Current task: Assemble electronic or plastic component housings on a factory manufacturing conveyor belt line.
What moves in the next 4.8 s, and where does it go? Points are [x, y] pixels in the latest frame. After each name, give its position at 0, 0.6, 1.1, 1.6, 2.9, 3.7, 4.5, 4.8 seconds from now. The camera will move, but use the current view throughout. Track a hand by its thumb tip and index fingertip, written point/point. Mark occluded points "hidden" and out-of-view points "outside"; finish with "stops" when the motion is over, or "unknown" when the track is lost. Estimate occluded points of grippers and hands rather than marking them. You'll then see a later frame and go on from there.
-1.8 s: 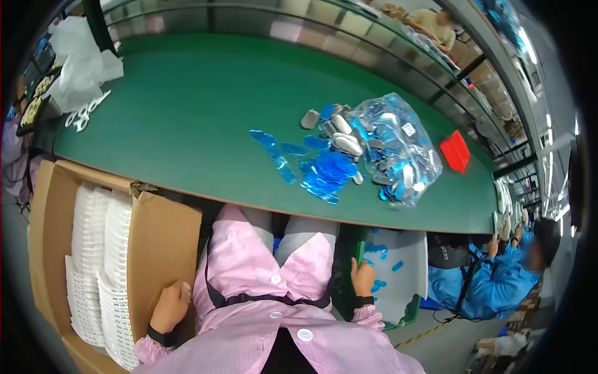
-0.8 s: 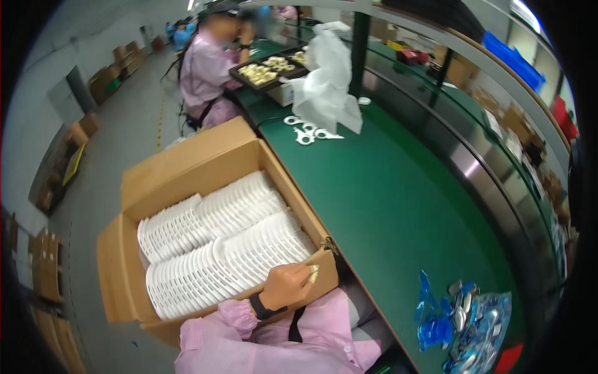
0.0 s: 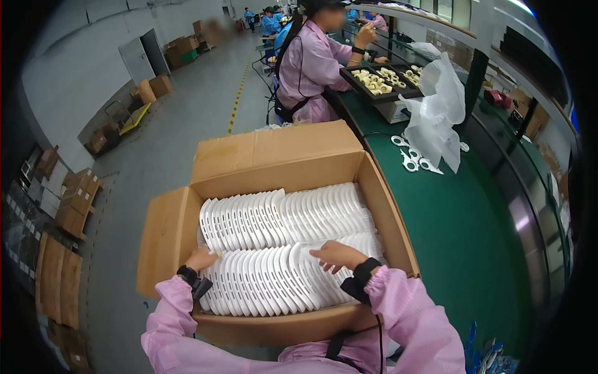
stack of white curved housings: [221, 282] [215, 281] [216, 282] [191, 262] [466, 297] [472, 290] stops
stack of white curved housings: [264, 280] [259, 285] [258, 284] [259, 278] hidden [251, 285] [243, 253] [397, 220]
left hand: [221, 254]/[213, 249] [221, 261]/[212, 249] [219, 269]/[219, 260] [182, 261]/[172, 234] [472, 285]/[474, 269] [226, 270]/[220, 269] [225, 246]/[223, 224] [382, 194]/[386, 179]
right hand: [308, 251]/[318, 259] [274, 266]/[282, 267] [270, 272]/[274, 266] [276, 256]/[276, 245] [487, 294]/[484, 292] [272, 265]/[289, 272] [264, 257]/[261, 227] [414, 220]/[405, 208]

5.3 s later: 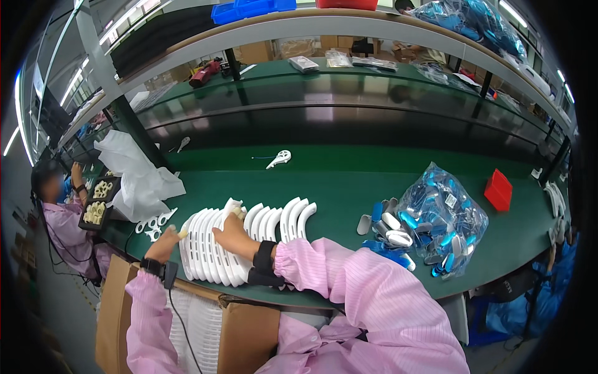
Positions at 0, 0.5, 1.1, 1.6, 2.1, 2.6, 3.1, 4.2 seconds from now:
pile of blue protective films: [380, 268] [380, 268] [380, 268] [384, 269] [373, 275] [409, 275] [469, 279] hidden
left hand: [180, 231]/[179, 230] [289, 223]/[286, 195] [333, 296]/[338, 284] [379, 284]/[386, 271] [348, 273]/[349, 267] [335, 279]/[337, 271] [340, 276]/[343, 270] [313, 270]/[315, 261]
right hand: [213, 229]/[233, 213] [450, 259]/[446, 221] [409, 262]/[409, 257] [401, 272]/[396, 267] [374, 288]/[378, 259] [405, 277]/[413, 262] [484, 283]/[475, 266] [325, 291]/[329, 259]

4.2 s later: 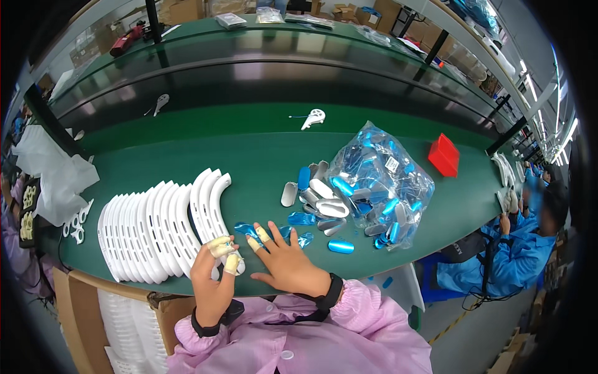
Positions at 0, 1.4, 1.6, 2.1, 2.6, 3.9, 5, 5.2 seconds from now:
oval lens cover: [341, 247] [335, 245] [349, 238] [305, 260] [296, 255] [294, 250] [324, 234] [334, 223]
left hand: [233, 258]/[233, 248] [282, 275]/[281, 250] [302, 280]/[301, 253] [301, 280]/[303, 254] [296, 276]/[300, 246] [294, 268]/[289, 266] [292, 246]/[296, 245] [281, 246]/[285, 223]
right hand: [255, 275]/[254, 238] [333, 254]/[333, 247] [340, 244]/[344, 243] [307, 269]/[310, 264] [296, 266]/[301, 262] [305, 240]/[297, 241] [334, 222]/[326, 224] [344, 214]/[334, 214]

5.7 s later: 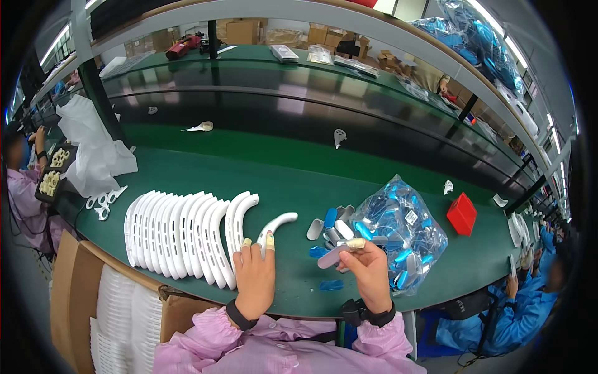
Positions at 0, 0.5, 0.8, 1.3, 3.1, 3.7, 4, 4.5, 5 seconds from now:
oval lens cover: [332, 257] [291, 268] [288, 273] [292, 276] [421, 176] stops
white curved housing: [268, 234] [287, 262] [288, 266] [293, 267] [423, 177] stops
oval lens cover: hidden hidden hidden hidden [311, 244] [307, 275] [290, 268] [306, 274] [310, 277]
left hand: [263, 265]/[267, 236] [277, 285]/[268, 240] [281, 301]/[275, 246] [294, 290]/[274, 244] [297, 277]/[297, 254] [296, 292]/[303, 276] [287, 279]/[292, 267] [299, 290]/[299, 274] [298, 285]/[294, 281]
right hand: [342, 255]/[341, 244] [301, 266]/[299, 256] [298, 277]/[298, 266] [305, 267]/[308, 243] [315, 248]/[319, 246] [309, 285]/[315, 282] [336, 280]/[341, 275] [309, 284]/[308, 274] [316, 279]/[313, 273]

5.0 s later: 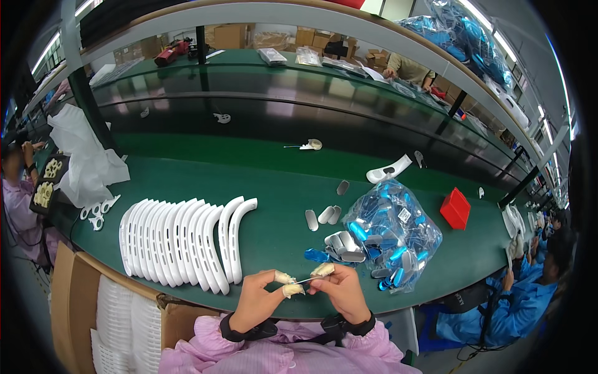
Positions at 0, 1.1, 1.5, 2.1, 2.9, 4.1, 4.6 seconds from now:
oval lens cover: [306, 280] [312, 269] [294, 276] [296, 285] hidden hidden hidden
white curved housing: [235, 237] [273, 239] [290, 266] [293, 274] [315, 168] [342, 144] [342, 144]
left hand: [295, 288]/[291, 284] [261, 274]/[263, 233] [277, 302]/[271, 248] [295, 299]/[285, 257] [251, 268]/[242, 249] [294, 293]/[291, 269] [290, 292]/[295, 280]
right hand: [313, 281]/[309, 275] [320, 267]/[321, 250] [298, 277]/[297, 260] [296, 276]/[313, 244] [326, 180]/[326, 180] [295, 290]/[302, 281] [299, 289]/[303, 286]

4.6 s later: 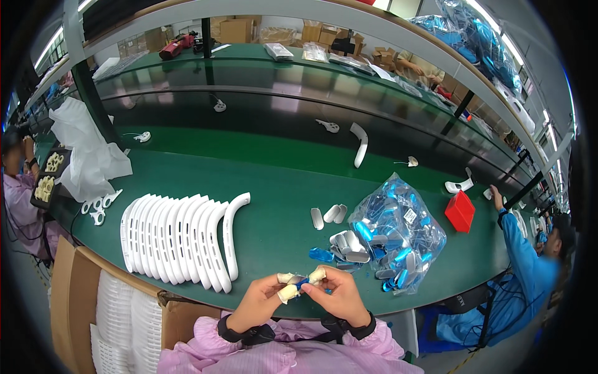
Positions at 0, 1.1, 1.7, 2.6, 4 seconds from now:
oval lens cover: [298, 280] [301, 273] [327, 267] [302, 269] hidden
white curved housing: [230, 234] [230, 234] [230, 234] [294, 259] [294, 211]
left hand: [294, 292]/[300, 280] [286, 277]/[287, 268] [270, 266]/[266, 255] [278, 295]/[257, 239] [240, 262]/[223, 232]
right hand: [304, 290]/[308, 287] [313, 282]/[312, 274] [337, 259]/[325, 255] [308, 270]/[306, 250] [298, 248]/[294, 239]

